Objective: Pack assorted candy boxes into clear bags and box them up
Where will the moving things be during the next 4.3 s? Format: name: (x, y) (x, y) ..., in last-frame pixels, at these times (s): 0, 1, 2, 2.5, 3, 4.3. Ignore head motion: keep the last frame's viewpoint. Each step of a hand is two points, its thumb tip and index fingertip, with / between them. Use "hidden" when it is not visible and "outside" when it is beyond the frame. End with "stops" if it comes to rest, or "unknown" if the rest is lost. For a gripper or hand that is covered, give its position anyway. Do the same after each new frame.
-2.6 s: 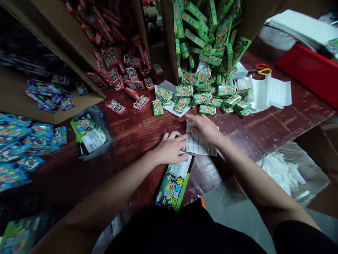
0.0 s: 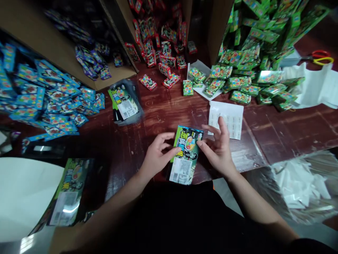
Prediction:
clear bag with green printed card: (185, 155) (186, 166) (178, 173) (62, 190) hidden hidden
clear bag with green printed card: (124, 102) (124, 102) (124, 102) (124, 102) (118, 113) (163, 149)
left hand: (179, 151)/(174, 138) (183, 144)/(183, 144) (175, 153)/(178, 151) (74, 198)/(48, 183) (105, 135)/(111, 130) (168, 138)/(169, 140)
right hand: (202, 143)/(222, 117) (195, 145)/(207, 119) (187, 155)/(185, 152) (69, 160)/(71, 155) (133, 138)/(123, 130) (167, 132)/(165, 120)

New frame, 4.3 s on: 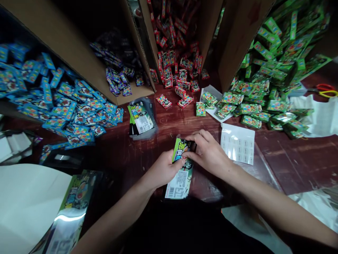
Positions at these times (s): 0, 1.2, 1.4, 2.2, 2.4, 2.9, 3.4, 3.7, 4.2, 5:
clear bag with green printed card: (180, 169) (177, 174) (174, 174) (172, 174) (177, 169) stops
purple candy box: hidden hidden hidden hidden hidden hidden hidden hidden (133, 94) (207, 129)
left hand: (187, 159)/(187, 161) (182, 160)/(183, 160) (181, 164)/(179, 168) (176, 171)/(177, 166) (175, 164)/(172, 156) (127, 146)/(121, 131) (100, 116)/(85, 91) (96, 115)/(88, 94) (92, 108)/(92, 96) (187, 120)/(197, 114)
right hand: (186, 153)/(185, 141) (186, 151)/(189, 149) (186, 158)/(191, 153) (188, 159)/(185, 146) (181, 160)/(182, 154) (175, 142)/(180, 126) (120, 105)/(99, 78) (117, 101)/(103, 81) (138, 108)/(131, 87) (212, 148)/(218, 129)

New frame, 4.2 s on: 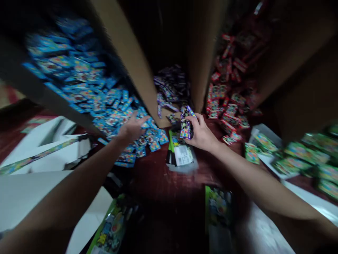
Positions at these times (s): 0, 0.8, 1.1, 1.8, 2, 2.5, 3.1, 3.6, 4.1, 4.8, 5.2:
blue candy box: hidden hidden (241, 153) (267, 232) (259, 247) (248, 252) stops
blue candy box: hidden hidden (227, 166) (235, 167) (235, 167) (220, 162) (246, 203) (250, 204) (251, 208) (247, 214) (247, 214)
blue candy box: hidden (237, 148) (238, 145) (239, 150) (239, 150) (239, 150) (239, 150) (239, 150) (239, 150) (238, 158) (235, 167)
purple candy box: (186, 125) (268, 185) (268, 188) outside outside outside stops
purple candy box: hidden (249, 169) (249, 169) (249, 169) (249, 169) (249, 171) (268, 202) (265, 209) (265, 212) (266, 218) (266, 218)
purple candy box: hidden (319, 195) (319, 195) (319, 195) (319, 195) (319, 195) (319, 195) (319, 195) (319, 195) (293, 175) (268, 184)
left hand: (145, 129)/(147, 118) (239, 165)/(254, 161) (232, 159)/(252, 143) outside/(281, 207) outside/(285, 232) (219, 171)/(226, 148) (252, 225)/(254, 192) (258, 222)/(267, 189) (257, 242)/(255, 205) (241, 169)/(250, 143) (239, 179)/(247, 157)
right hand: (186, 139)/(185, 118) (275, 215)/(289, 191) (274, 204)/(271, 171) outside outside/(303, 245) (260, 190)/(258, 168) (277, 221)/(275, 188) (271, 229)/(265, 194) (269, 236)/(260, 195) (280, 180)/(269, 164) (264, 176)/(255, 167)

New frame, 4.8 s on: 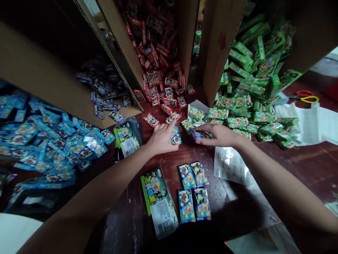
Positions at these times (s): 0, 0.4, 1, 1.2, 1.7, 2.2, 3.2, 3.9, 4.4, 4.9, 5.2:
clear bag with green printed card: (160, 202) (160, 202) (160, 202) (160, 202) (160, 202) (160, 202) (160, 202) (160, 202) (160, 202) (162, 200) (161, 214)
blue candy box: (176, 136) (173, 144) (170, 139) (176, 146) (181, 155) stops
blue candy box: hidden hidden hidden hidden hidden (72, 158) (176, 134) (176, 131) (179, 135) (182, 139) (182, 139)
purple candy box: (202, 203) (202, 203) (202, 203) (202, 203) (202, 203) (202, 203) (202, 203) (202, 203) (202, 203) (205, 204) (206, 215)
purple candy box: (199, 174) (199, 174) (199, 174) (199, 174) (199, 174) (199, 174) (199, 174) (199, 174) (199, 174) (199, 174) (207, 182)
purple candy box: (198, 135) (190, 148) (189, 144) (193, 145) (194, 151) stops
purple candy box: (201, 130) (201, 130) (201, 130) (202, 133) (203, 139) (204, 144) (189, 135) (189, 129) (191, 133) stops
left hand: (178, 144)/(178, 120) (174, 154)/(176, 133) (166, 136)/(166, 126) (170, 149)/(181, 142) (180, 159)/(190, 142) (85, 165)/(80, 150) (179, 142)/(180, 126) (175, 137)/(173, 135) (181, 142)/(181, 133) (147, 215)/(170, 196) (151, 227)/(170, 205)
right hand: (197, 142)/(195, 133) (191, 143)/(189, 139) (188, 153)/(190, 138) (192, 157)/(190, 136) (200, 151)/(190, 137) (201, 149)/(195, 135) (190, 124)/(196, 124) (186, 131)/(193, 124) (188, 138)/(186, 127) (217, 242)/(205, 192) (205, 242)/(197, 201)

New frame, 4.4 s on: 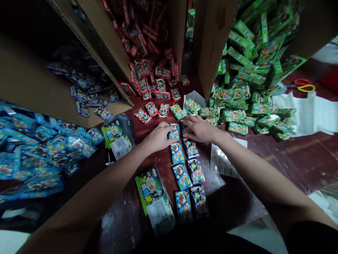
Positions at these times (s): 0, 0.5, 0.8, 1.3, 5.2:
clear bag with green printed card: (155, 200) (159, 200) (159, 214) (133, 219) (189, 214)
blue candy box: (184, 206) (184, 206) (184, 206) (174, 206) hidden
purple candy box: (200, 202) (202, 202) (204, 211) (187, 212) hidden
purple candy box: (196, 171) (196, 171) (203, 177) (190, 166) (190, 166)
left hand: (176, 139)/(176, 129) (144, 217)/(166, 197) (148, 228)/(167, 205) (127, 232)/(143, 203) (188, 132)/(186, 110)
right hand: (184, 135)/(181, 122) (215, 238)/(202, 191) (202, 238)/(194, 198) (182, 232)/(173, 197) (254, 185)/(249, 173)

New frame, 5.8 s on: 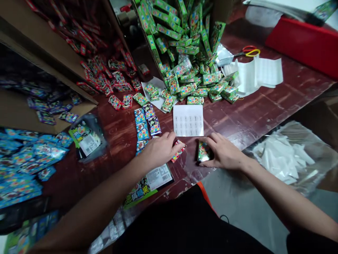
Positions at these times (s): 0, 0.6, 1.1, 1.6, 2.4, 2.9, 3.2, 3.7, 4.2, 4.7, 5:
clear bag with green printed card: (148, 185) (148, 185) (156, 179) (154, 184) (156, 178) (163, 172) (167, 174) (169, 175) (168, 175) (171, 173) (173, 167)
red candy box: (178, 151) (189, 153) (187, 156) (180, 174) (179, 173) hidden hidden hidden hidden hidden hidden
green candy box: (204, 151) (205, 148) (197, 156) (188, 171) (184, 170) (180, 163) hidden hidden hidden hidden hidden
left hand: (182, 146)/(175, 138) (194, 163)/(189, 145) (164, 197)/(162, 158) (158, 195)/(160, 169) (161, 188)/(168, 165) (171, 184)/(170, 159) (172, 160)/(161, 142) (160, 149)/(161, 149) (160, 146)/(163, 147) (168, 146)/(170, 147) (173, 144)/(174, 145)
right hand: (200, 162)/(198, 140) (207, 160)/(207, 144) (197, 170)/(186, 144) (189, 186)/(174, 167) (186, 187)/(173, 165) (188, 184)/(177, 155) (179, 154)/(176, 147) (179, 154)/(180, 144) (176, 152)/(173, 145) (181, 145)/(180, 147) (188, 137)/(187, 136)

